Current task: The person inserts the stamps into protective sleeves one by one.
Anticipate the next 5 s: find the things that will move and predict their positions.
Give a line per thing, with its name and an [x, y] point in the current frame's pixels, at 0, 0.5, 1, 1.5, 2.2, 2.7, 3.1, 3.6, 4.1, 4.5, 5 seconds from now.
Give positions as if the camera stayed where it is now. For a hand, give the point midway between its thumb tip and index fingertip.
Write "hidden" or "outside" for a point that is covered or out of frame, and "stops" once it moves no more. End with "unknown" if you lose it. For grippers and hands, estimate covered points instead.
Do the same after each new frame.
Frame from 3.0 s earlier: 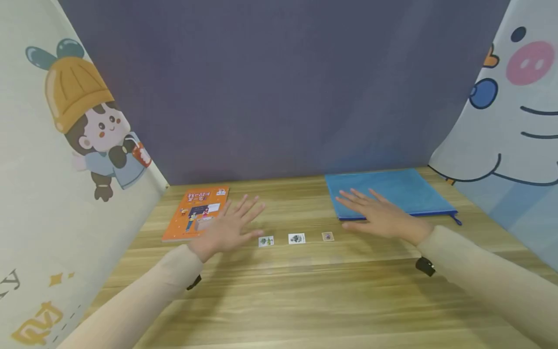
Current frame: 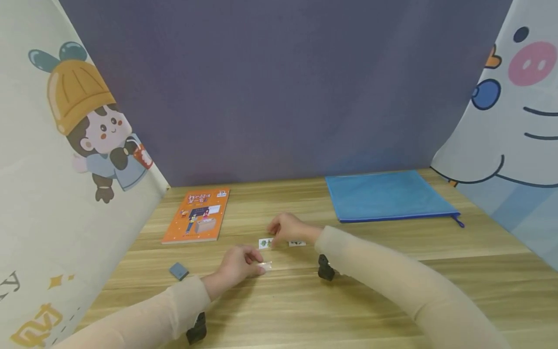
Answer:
white stamp with green picture: [266, 243] [265, 243] [265, 245] [267, 233] [284, 203] [298, 193] [303, 188] [303, 187] [302, 190] stops
clear plastic stamp sleeve: [265, 266] [264, 267] [263, 266] [269, 249] [276, 218] [283, 200] [286, 192] [286, 193] [289, 195] stops
left hand: [265, 270] [264, 271] [267, 268] [269, 253] [275, 220] [284, 201] [291, 195] stops
right hand: [270, 241] [270, 246] [270, 245] [271, 234] [286, 202] [301, 192] [306, 187] [306, 186] [306, 190] stops

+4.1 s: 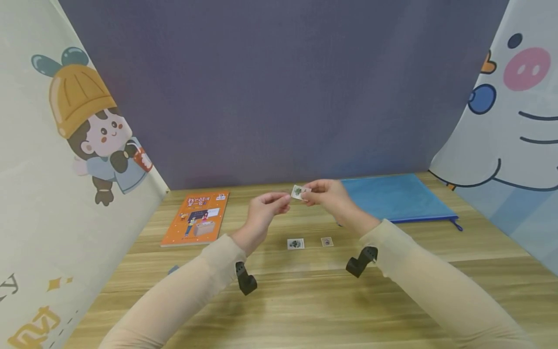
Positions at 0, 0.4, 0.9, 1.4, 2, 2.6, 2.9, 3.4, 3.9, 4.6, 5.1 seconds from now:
clear plastic stamp sleeve: [288, 198] [289, 198] [291, 198] [292, 200] [293, 200] [294, 199] [294, 199] [293, 198] [293, 199] [299, 197] [297, 198]

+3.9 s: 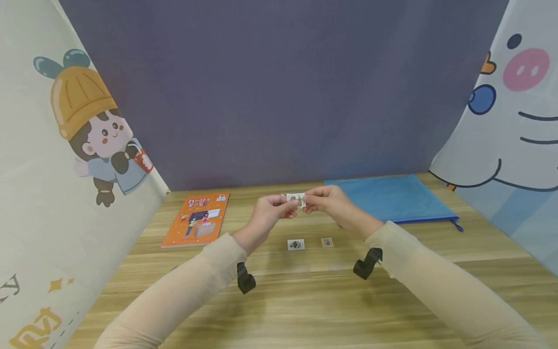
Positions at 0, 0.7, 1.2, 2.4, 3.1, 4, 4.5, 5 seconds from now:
white stamp with green picture: [295, 200] [301, 197] [298, 198] [295, 200] [289, 202] [273, 223] [266, 239] [264, 249]
clear plastic stamp sleeve: [293, 200] [299, 197] [297, 198] [295, 200] [289, 202] [273, 223] [266, 239] [264, 249]
left hand: [299, 204] [293, 199] [292, 199] [291, 202] [284, 203] [271, 224] [264, 241] [262, 253]
right hand: [305, 199] [309, 196] [307, 196] [304, 198] [298, 199] [282, 222] [274, 239] [273, 250]

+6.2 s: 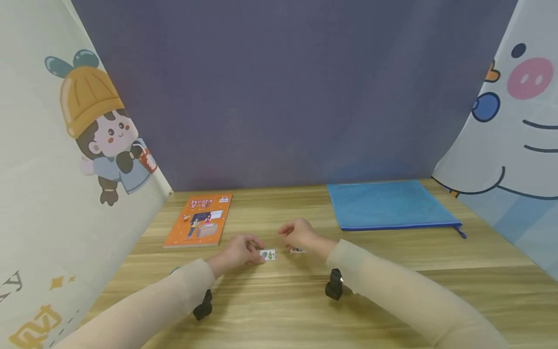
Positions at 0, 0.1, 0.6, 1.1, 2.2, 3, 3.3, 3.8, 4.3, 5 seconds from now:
white stamp with dark picture: [297, 250] [297, 250] [297, 250] [298, 248] [299, 246] [298, 218] [302, 208] [305, 197] stops
clear plastic stamp sleeve: [301, 272] [301, 272] [301, 272] [301, 272] [302, 272] [295, 231] [294, 216] [290, 206] stops
left hand: [265, 258] [266, 257] [282, 256] [304, 273] [303, 275] [296, 231] [290, 213] [287, 206] stops
right hand: [282, 241] [284, 238] [298, 235] [303, 242] [304, 249] [305, 221] [307, 209] [310, 199] [310, 195] [308, 194]

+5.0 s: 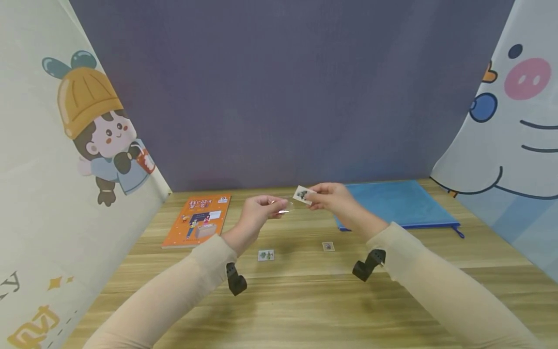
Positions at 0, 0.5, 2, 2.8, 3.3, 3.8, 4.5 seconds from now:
white stamp with dark picture: [303, 195] [301, 200] [300, 205] [296, 203] stops
clear plastic stamp sleeve: [286, 206] [289, 204] [294, 206] [294, 203] stops

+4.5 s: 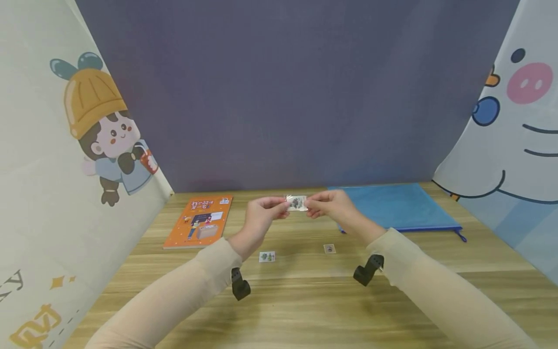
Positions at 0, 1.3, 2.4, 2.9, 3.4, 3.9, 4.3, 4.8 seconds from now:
white stamp with dark picture: [296, 203] [295, 209] [297, 231] [298, 242] [298, 250] [298, 253] stops
clear plastic stamp sleeve: [296, 203] [295, 209] [297, 231] [298, 242] [298, 250] [298, 253] stops
left hand: [291, 202] [290, 206] [294, 233] [294, 246] [295, 255] [294, 258] [294, 258] [301, 253]
right hand: [307, 203] [306, 206] [307, 230] [306, 242] [308, 251] [307, 255] [306, 256] [313, 239]

